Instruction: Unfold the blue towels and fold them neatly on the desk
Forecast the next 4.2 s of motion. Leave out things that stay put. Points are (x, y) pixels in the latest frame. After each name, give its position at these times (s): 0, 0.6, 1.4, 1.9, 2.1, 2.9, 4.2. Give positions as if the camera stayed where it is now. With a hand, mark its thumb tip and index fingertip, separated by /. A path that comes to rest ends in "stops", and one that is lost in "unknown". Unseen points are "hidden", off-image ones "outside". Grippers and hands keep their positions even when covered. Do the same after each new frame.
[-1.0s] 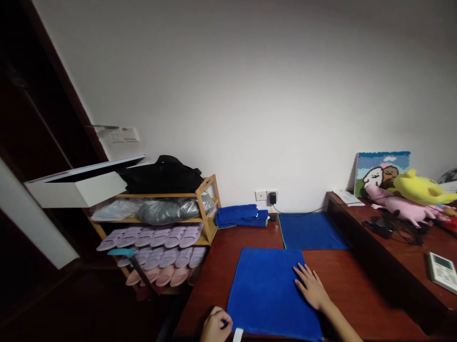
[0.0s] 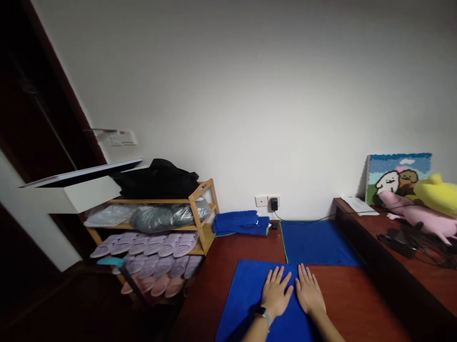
left hand: (289, 284)/(289, 270) (241, 288)/(240, 273) (276, 280)/(276, 266) (253, 271)/(252, 259) (253, 271)/(252, 260) (244, 292)/(240, 275) (234, 315)/(230, 294)
right hand: (296, 280)/(299, 266) (296, 279)/(299, 266) (298, 281)/(299, 268) (298, 280)/(300, 267) (298, 280)/(299, 267) (298, 280)/(300, 267) (300, 306)/(304, 288)

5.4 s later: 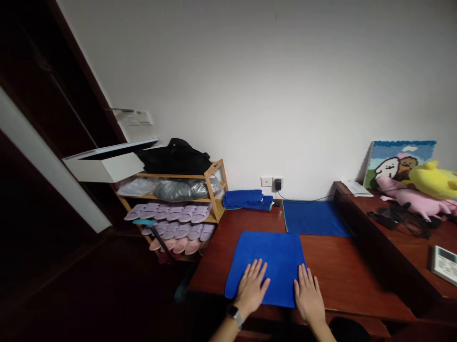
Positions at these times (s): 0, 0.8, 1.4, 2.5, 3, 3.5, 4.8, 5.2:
left hand: (267, 280)/(267, 262) (238, 275)/(237, 259) (279, 273)/(278, 258) (249, 262)/(246, 247) (273, 259)/(271, 246) unknown
right hand: (295, 283)/(298, 268) (296, 290)/(297, 275) (296, 290)/(296, 276) (293, 260)/(297, 249) (293, 261)/(297, 250) (293, 259)/(297, 248) (290, 244)/(294, 235) unknown

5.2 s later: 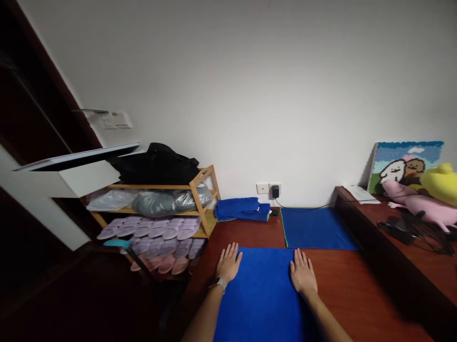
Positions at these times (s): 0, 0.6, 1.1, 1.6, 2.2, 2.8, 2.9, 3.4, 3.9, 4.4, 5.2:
left hand: (241, 253)/(238, 243) (284, 269)/(283, 256) (247, 259)/(243, 247) (285, 271)/(283, 255) (246, 269)/(241, 254) (246, 268)/(241, 253) (247, 265)/(244, 251) (281, 291)/(279, 272) (242, 285)/(236, 267) (241, 283)/(236, 266) (246, 311)/(244, 285)

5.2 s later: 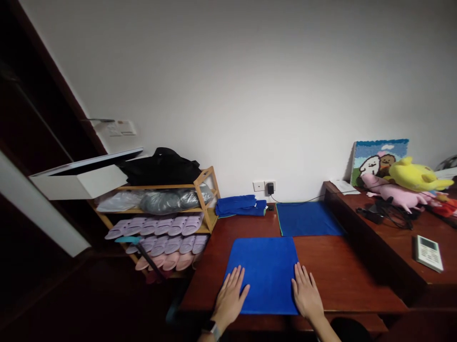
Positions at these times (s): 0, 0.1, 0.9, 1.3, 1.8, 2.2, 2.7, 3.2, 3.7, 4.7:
left hand: (247, 288)/(245, 268) (239, 290)/(237, 270) (237, 292)/(236, 272) (279, 287)/(279, 266) (249, 282)/(245, 264) (240, 283)/(236, 265) (240, 283)/(235, 266) (266, 273)/(262, 257) (255, 269)/(249, 256) (243, 267)/(237, 254)
right hand: (292, 280)/(295, 266) (292, 280)/(295, 266) (292, 295)/(295, 278) (292, 294)/(294, 278) (291, 294)/(294, 278) (292, 276)/(294, 263) (289, 266)/(291, 253) (289, 266)/(291, 254) (289, 266)/(291, 254) (285, 254)/(288, 244)

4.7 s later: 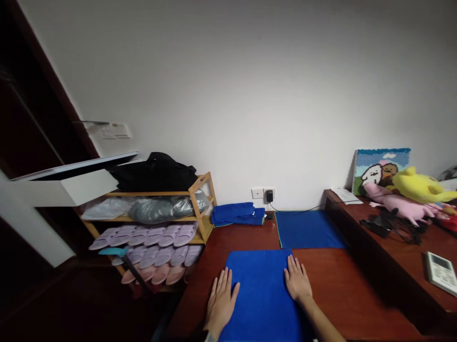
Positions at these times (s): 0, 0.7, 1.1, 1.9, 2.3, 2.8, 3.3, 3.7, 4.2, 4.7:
left hand: (240, 284)/(233, 268) (257, 272)/(251, 259) (240, 270)/(234, 259) (284, 265)/(281, 252) (253, 259)/(249, 249) (242, 258)/(237, 248) (276, 266)/(273, 251) (242, 261)/(236, 249) (248, 259)/(242, 247) (269, 265)/(266, 250)

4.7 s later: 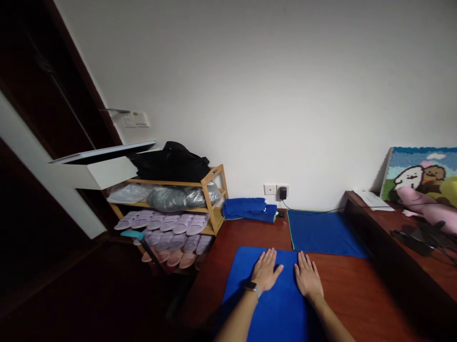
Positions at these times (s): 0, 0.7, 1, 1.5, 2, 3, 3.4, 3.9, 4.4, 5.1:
left hand: (279, 265)/(276, 249) (254, 257)/(249, 245) (253, 257)/(248, 245) (251, 255)/(244, 243) (290, 267)/(287, 251) (251, 257)/(245, 245) (262, 258)/(258, 244) (273, 280)/(268, 264) (247, 278)/(242, 260) (244, 288)/(239, 270)
right hand: (296, 265)/(299, 253) (295, 265)/(299, 253) (295, 264)/(299, 252) (295, 263)/(299, 252) (295, 264)/(299, 253) (295, 268)/(301, 257) (296, 277)/(301, 264) (296, 280)/(301, 267) stops

